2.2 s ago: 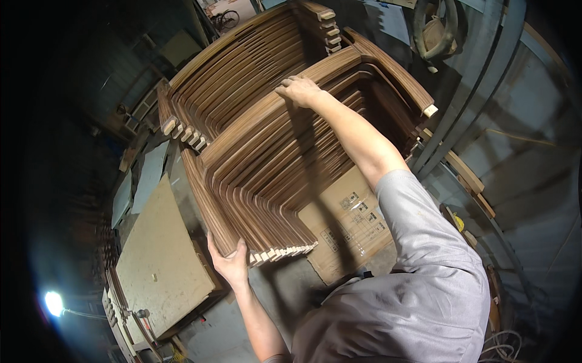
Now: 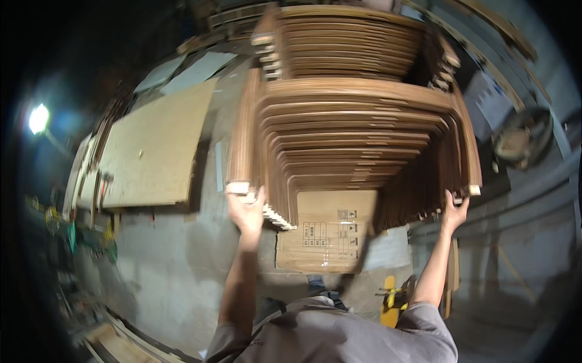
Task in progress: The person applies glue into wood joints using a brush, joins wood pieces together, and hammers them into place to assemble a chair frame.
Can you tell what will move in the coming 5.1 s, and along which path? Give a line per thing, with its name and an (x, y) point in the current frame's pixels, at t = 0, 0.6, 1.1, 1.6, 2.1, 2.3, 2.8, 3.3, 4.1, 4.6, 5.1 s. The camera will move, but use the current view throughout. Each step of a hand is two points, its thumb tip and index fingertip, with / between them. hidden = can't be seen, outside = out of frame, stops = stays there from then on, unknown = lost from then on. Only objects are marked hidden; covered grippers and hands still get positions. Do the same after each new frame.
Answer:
dark wooden H-shaped chair frame: (355, 90) (106, 308) stops
dark wooden H-shaped chair frame: (80, 181) (80, 181) (80, 181) (80, 181) (80, 181) (80, 181) (82, 191) (71, 204) (64, 275) (71, 305) hidden
left hand: (264, 187)/(243, 184) (198, 284)/(196, 280) (160, 297)/(160, 296) (190, 322)/(192, 323) (123, 286)/(125, 288) (96, 257)/(97, 257) (91, 248)/(91, 248) (67, 231)/(65, 230) (87, 320)/(90, 326) (87, 337)/(90, 343) unknown
right hand: (450, 191)/(462, 192) (331, 281)/(333, 280) (201, 241)/(203, 237) (130, 233)/(131, 232) (105, 204)/(106, 199) (99, 200)/(98, 189) (98, 195)/(100, 183) (82, 203)/(80, 194) (75, 270)/(73, 272) (83, 301)/(82, 305) (79, 314)/(78, 314)

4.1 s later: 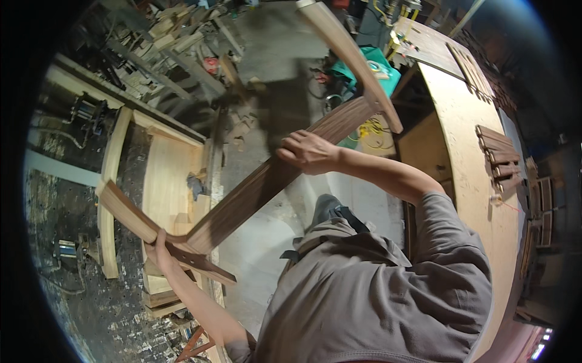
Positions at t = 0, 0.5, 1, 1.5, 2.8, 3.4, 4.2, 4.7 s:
dark wooden H-shaped chair frame: (273, 177) (164, 191) (102, 158) (148, 216) (161, 208) (158, 224) stops
left hand: (162, 229)/(151, 227) (126, 281)/(120, 286) (66, 203)/(46, 221) (238, 248)/(240, 259) (171, 291)/(175, 285) (191, 276)/(195, 273) (312, 271)/(317, 271) (335, 298)/(336, 293)
right hand: (296, 160)/(284, 151) (203, 170)/(186, 168) (153, 162)/(148, 149) (161, 188)/(158, 168) (178, 195)/(182, 199) (172, 187)/(177, 190) (214, 221)/(217, 216) (215, 257)/(220, 252)

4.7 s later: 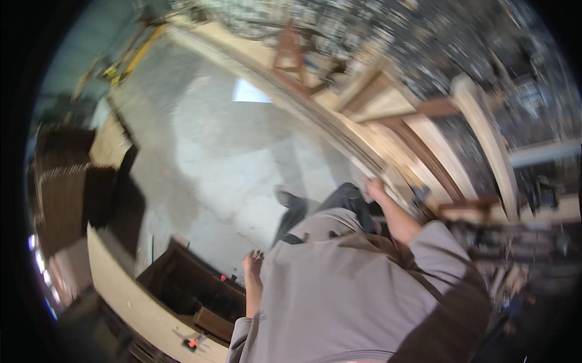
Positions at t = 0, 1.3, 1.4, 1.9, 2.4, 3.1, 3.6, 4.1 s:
left hand: (252, 249)/(253, 247) (116, 134)/(122, 130) (98, 97)/(102, 96) unknown
right hand: (364, 177)/(365, 186) (227, 61)/(231, 62) (217, 53)/(219, 58) (185, 39)/(189, 40) (162, 46)/(159, 52) (166, 24)/(169, 29) (151, 55)/(147, 59) (153, 50)/(152, 53)

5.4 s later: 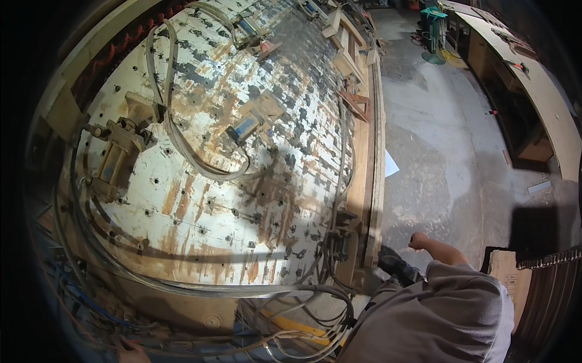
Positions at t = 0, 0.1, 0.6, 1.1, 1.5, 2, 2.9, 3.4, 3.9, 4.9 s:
left hand: (122, 334)/(120, 341) (125, 335)/(120, 341) (137, 334)/(129, 338) (273, 318)/(267, 314) (392, 272)/(389, 270) (399, 185)/(396, 185) (409, 102)/(407, 104) (408, 62)/(407, 63) (424, 43)/(423, 43) (483, 28)/(483, 28)
right hand: (410, 244)/(415, 247) (409, 244)/(413, 247) (429, 251)/(431, 249) (457, 243)/(458, 243) (474, 212)/(474, 214) (490, 182)/(489, 185) (479, 108)/(480, 112) (483, 82)/(484, 85) (484, 52)/(486, 53) (493, 54)/(494, 56)

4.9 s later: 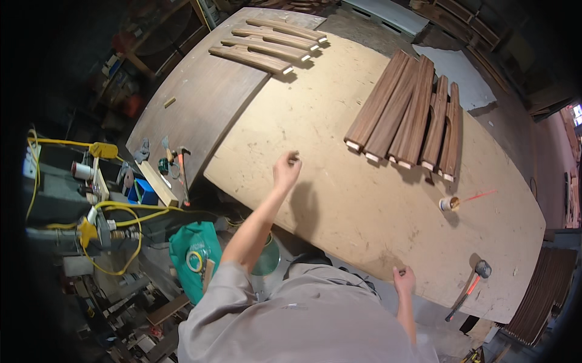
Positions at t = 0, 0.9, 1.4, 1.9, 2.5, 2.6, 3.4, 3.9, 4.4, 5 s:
wooden chair leg with mortise: (250, 60) (240, 61) (306, 53) (489, 218) (434, 258) (429, 254) (416, 208) (438, 213) (447, 209) (440, 208)
wooden chair leg with mortise: (452, 132) (445, 118) (485, 125) (474, 202) (433, 236) (428, 233) (413, 202) (417, 211) (428, 210) (429, 207)
red-handled glue brush: (475, 197) (475, 197) (475, 197) (475, 197) (475, 197) (475, 197) (475, 197) (474, 193) (474, 215) (469, 226)
left hand: (299, 160)/(297, 152) (242, 64)/(244, 69) (306, 93)/(306, 90) (431, 224)/(425, 191) (416, 251)/(419, 232) (411, 246)/(415, 229) (382, 210)/(395, 181) (384, 219)/(396, 198) (396, 220)/(408, 197) (396, 218)/(408, 195)
right hand: (396, 268)/(400, 271) (440, 155)/(454, 156) (446, 178)/(448, 171) (415, 244)/(426, 223) (424, 278)/(420, 248) (423, 276)/(417, 248) (424, 236)/(432, 212) (462, 194)/(462, 195) (464, 211)/(464, 211) (474, 226)/(470, 226)

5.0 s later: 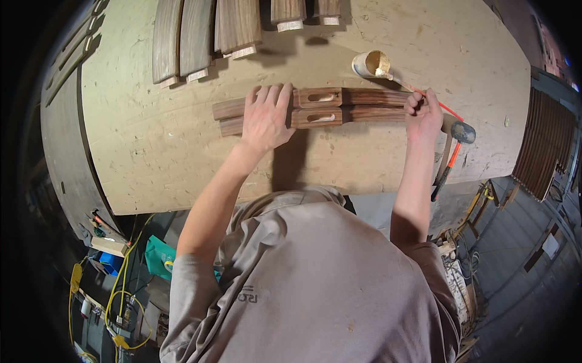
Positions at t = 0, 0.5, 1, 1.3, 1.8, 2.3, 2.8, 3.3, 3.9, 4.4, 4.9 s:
red-handled glue brush: (420, 93) (383, 107) (347, 116) (361, 95) (372, 100) (422, 115) (423, 86) (419, 96) (382, 132) (355, 152) (363, 124)
right hand: (430, 89)/(423, 91) (389, 97)/(387, 102) (342, 107)/(342, 102) (350, 98)/(353, 98) (361, 96)/(363, 104) (407, 106)/(409, 107) (405, 73)/(400, 82) (422, 88)/(417, 90) (378, 116)/(375, 120) (350, 133)/(348, 128) (345, 118)/(349, 120)

